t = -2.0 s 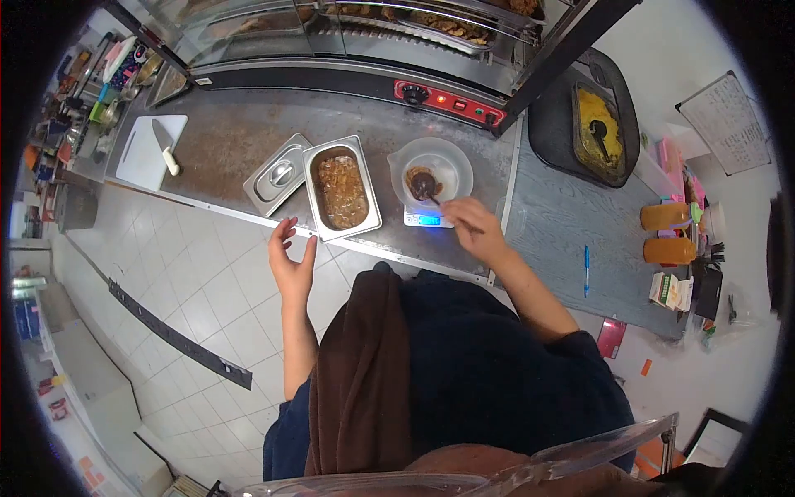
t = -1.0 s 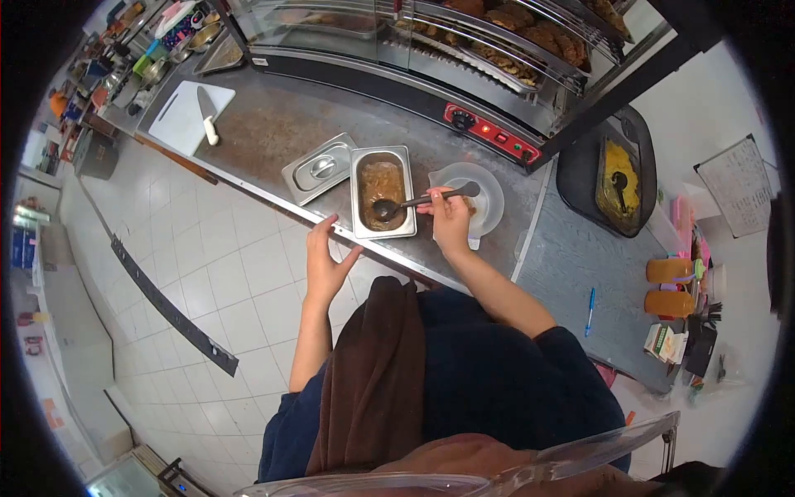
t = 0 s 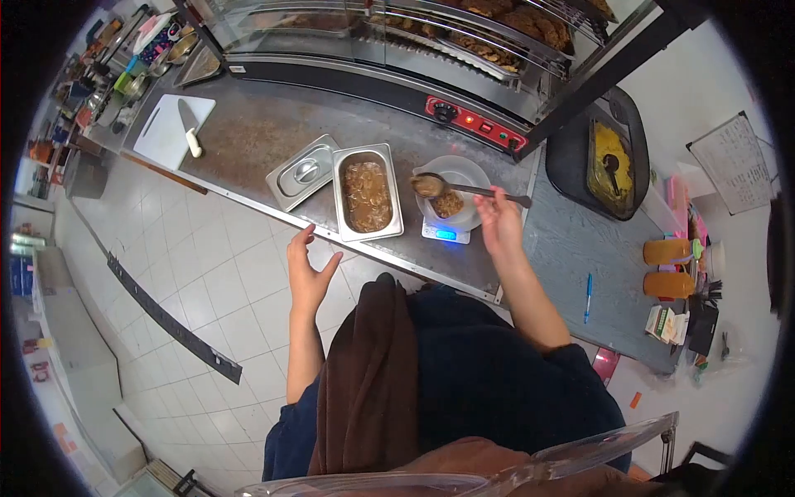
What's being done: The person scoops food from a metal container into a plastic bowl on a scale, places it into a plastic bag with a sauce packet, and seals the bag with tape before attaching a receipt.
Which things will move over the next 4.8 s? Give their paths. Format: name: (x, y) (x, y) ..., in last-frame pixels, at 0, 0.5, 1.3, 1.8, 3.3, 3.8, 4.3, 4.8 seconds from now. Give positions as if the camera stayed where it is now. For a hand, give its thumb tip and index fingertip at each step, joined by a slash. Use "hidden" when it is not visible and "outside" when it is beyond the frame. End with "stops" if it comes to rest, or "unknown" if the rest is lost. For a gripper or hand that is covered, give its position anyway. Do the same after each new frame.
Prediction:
black ladle: (465, 189) (480, 218) (404, 194) (409, 197) (365, 211) (365, 211) (365, 211) (371, 225)
steel pan lid: (303, 171) (303, 171) (303, 171) (303, 170) (301, 147) (353, 153) (369, 182) (365, 185)
left hand: (339, 257)/(312, 228) (345, 248)/(322, 219) (328, 252)/(300, 225) (300, 207)/(294, 190) (298, 165)/(294, 155) (372, 169)/(333, 155) (391, 171)/(348, 156) (353, 209)/(334, 213)
right hand: (501, 190)/(492, 189) (489, 223)/(485, 221) (421, 183)/(417, 181) (436, 186)/(426, 189) (516, 232)/(531, 216) (475, 224)/(476, 216) (394, 224)/(395, 214) (386, 215)/(399, 181)

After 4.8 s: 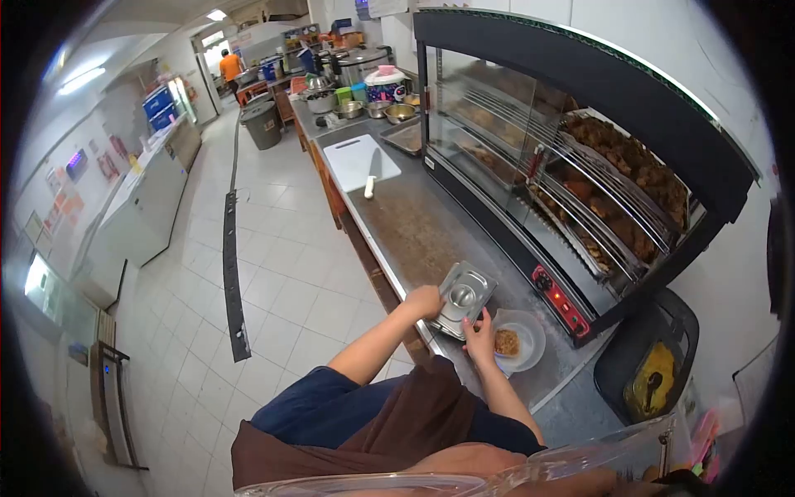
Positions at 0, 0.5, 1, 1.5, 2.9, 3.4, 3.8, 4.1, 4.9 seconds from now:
steel food pan: (457, 308) (461, 302) (548, 250) (548, 243) (548, 211) (542, 218) stops
steel pan lid: (462, 297) (467, 292) (552, 239) (553, 233) (549, 207) stops
sliding glass door with red handle: (499, 134) (499, 134) (499, 134) (499, 134) (499, 134) (515, 145) (571, 182) (592, 208) (582, 216)
left hand: (446, 302)/(432, 298) (452, 305)/(442, 305) (543, 249)/(532, 247) (544, 245)/(537, 239) (553, 217)/(539, 220) (550, 178)/(544, 171) (615, 247)/(612, 229) (638, 281)/(636, 257) (502, 353)/(517, 321)
right hand: (463, 321)/(485, 307) (472, 315)/(484, 305) (568, 257)/(570, 253) (571, 252)/(571, 248) (585, 244)/(576, 233) (579, 409)/(582, 405) (549, 436)/(575, 436) (539, 417)/(569, 413) (527, 400)/(559, 395)

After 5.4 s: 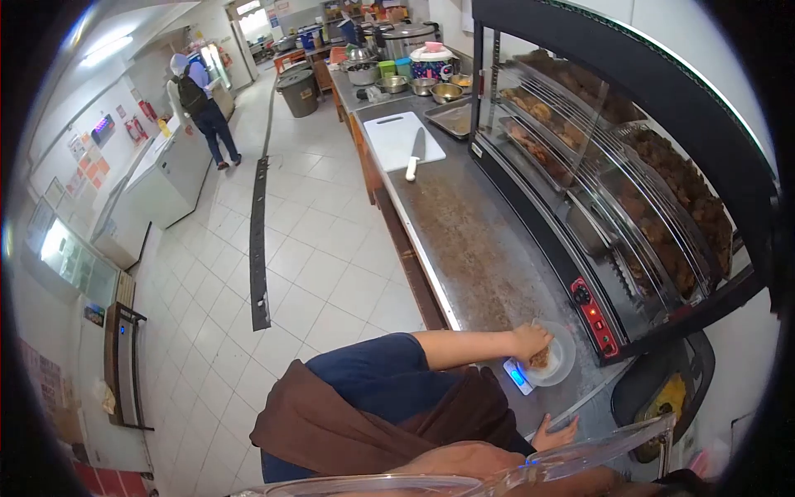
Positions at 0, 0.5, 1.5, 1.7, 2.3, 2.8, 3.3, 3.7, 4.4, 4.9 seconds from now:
small square plastic food cup: (538, 357) (538, 356) (566, 468) (566, 468) (566, 468) (566, 468) (564, 466) (560, 465) (570, 473) (571, 479)
clear plastic cup lid: hidden (547, 466) outside outside (578, 491) (575, 474) (577, 472) (575, 469) hidden hidden
left hand: (523, 365)/(550, 336) (529, 368)/(557, 334) (559, 464)/(576, 442) (516, 410)/(515, 389) (511, 391)/(512, 368) (551, 471)/(567, 452) (562, 478)/(581, 461) (560, 476)/(578, 459) (575, 493)/(587, 483) (577, 493)/(584, 484)
right hand: (551, 416)/(579, 418) (560, 468)/(572, 472) outside outside (585, 492)/(593, 479) (581, 473)/(591, 465) (574, 474)/(589, 462) (573, 471)/(586, 460) (644, 493)/(654, 488) (686, 433)/(684, 430)

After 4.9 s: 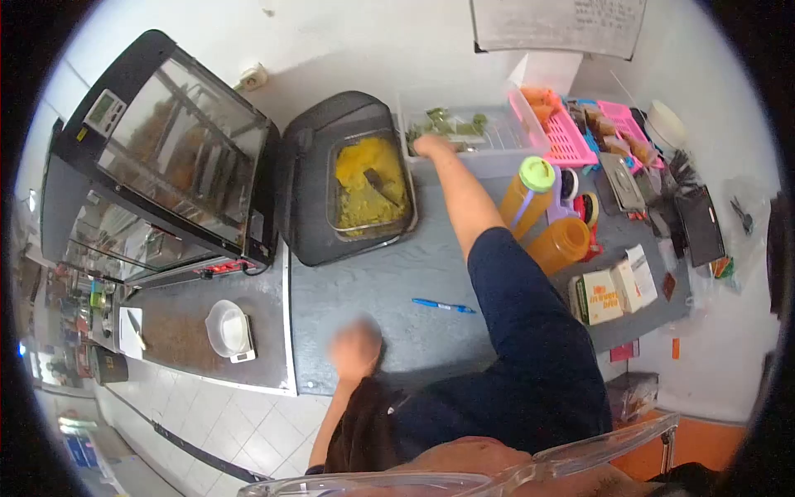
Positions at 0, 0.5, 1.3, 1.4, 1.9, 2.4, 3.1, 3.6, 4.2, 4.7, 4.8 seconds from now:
small square plastic food cup: (358, 343) (359, 340) (599, 303) (599, 298) (611, 297) (609, 296) (613, 295) stops
clear plastic cup lid: hidden (362, 339) (607, 306) (607, 301) (617, 297) hidden hidden (618, 293) stops
small packet of green herbs: (431, 137) (461, 323) (647, 322) (641, 310) (657, 298) (622, 294) stops
left hand: (375, 344)/(371, 331) (371, 359)/(355, 328) (609, 329)/(632, 295) (610, 323)/(630, 288) (621, 318)/(640, 275) (630, 317)/(631, 290) (689, 323)/(694, 315) (709, 323)/(714, 317) (677, 296)/(674, 285) (707, 316)/(704, 306) (714, 312)/(712, 302)
right hand: (418, 144)/(422, 143) (488, 327)/(496, 323) (664, 298)/(664, 289) (653, 289)/(650, 279) (671, 283)/(670, 273) (638, 282)/(642, 269) (712, 296)/(712, 291) (703, 297)/(705, 293) (708, 287)/(707, 287) (718, 286)/(715, 291) (738, 288)/(736, 288)

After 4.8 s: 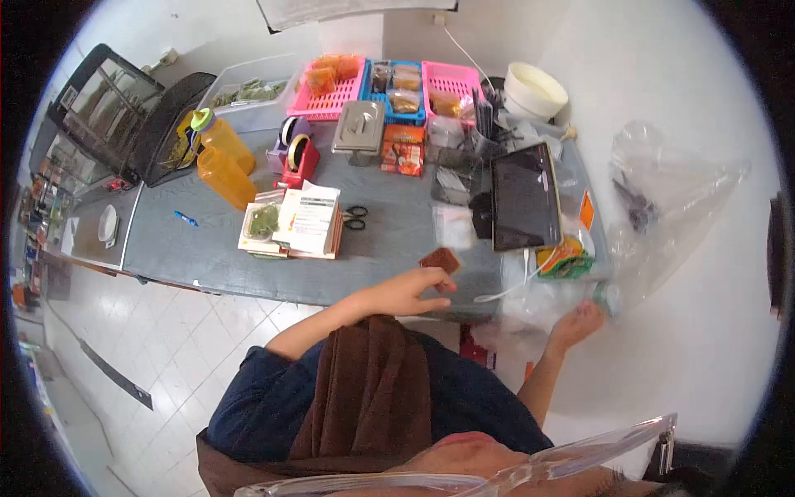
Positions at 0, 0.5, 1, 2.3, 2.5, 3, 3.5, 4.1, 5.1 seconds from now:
zip packet of brown sauce: hidden (401, 96) (403, 101) (271, 216) (267, 219) (244, 213) (261, 219) stops
clear plastic bag: hidden hidden hidden hidden (532, 309) (542, 311) (545, 312) (483, 309) (314, 345)
left hand: (447, 306)/(453, 290) (271, 246)/(275, 254) (228, 216)/(241, 222) (260, 204)/(245, 204) (266, 200)/(256, 203) (234, 200)/(236, 197) (256, 206)/(242, 191) (452, 304)/(464, 276) (306, 345)/(302, 325)
right hand: (587, 304)/(588, 305) (407, 114)/(411, 102) (415, 102)/(418, 105) (525, 285)/(529, 279) (549, 305)/(559, 297) (562, 313)/(590, 318) (576, 318)/(577, 319) (426, 345)/(431, 333) (308, 358)/(309, 333)

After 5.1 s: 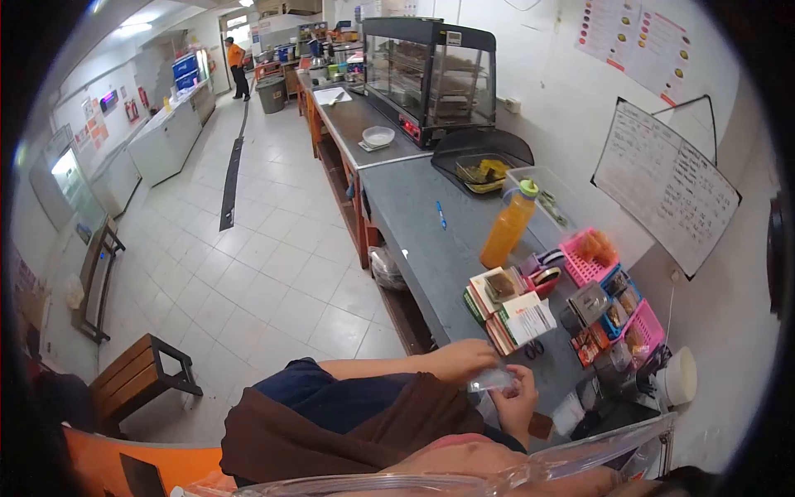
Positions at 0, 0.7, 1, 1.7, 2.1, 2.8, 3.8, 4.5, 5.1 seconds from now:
clear plastic bag: (493, 380) (435, 317) (435, 329) (430, 317) (431, 308) (425, 287) (446, 364) (480, 360) (483, 336)
left hand: (478, 375)/(498, 364) (407, 271)/(405, 272) (418, 284)/(419, 294) (414, 317)/(418, 324) (414, 300)/(418, 320) (387, 249)/(401, 257) (414, 310)/(408, 301) (407, 286)/(394, 280) (468, 358)/(470, 350)
right hand: (491, 382)/(506, 372) (468, 374)/(465, 363) (491, 350)/(502, 346) (420, 336)/(421, 332) (424, 334)/(428, 331) (502, 317)/(495, 321) (440, 404)/(438, 382) (539, 430)/(508, 405) (482, 356)/(468, 365)

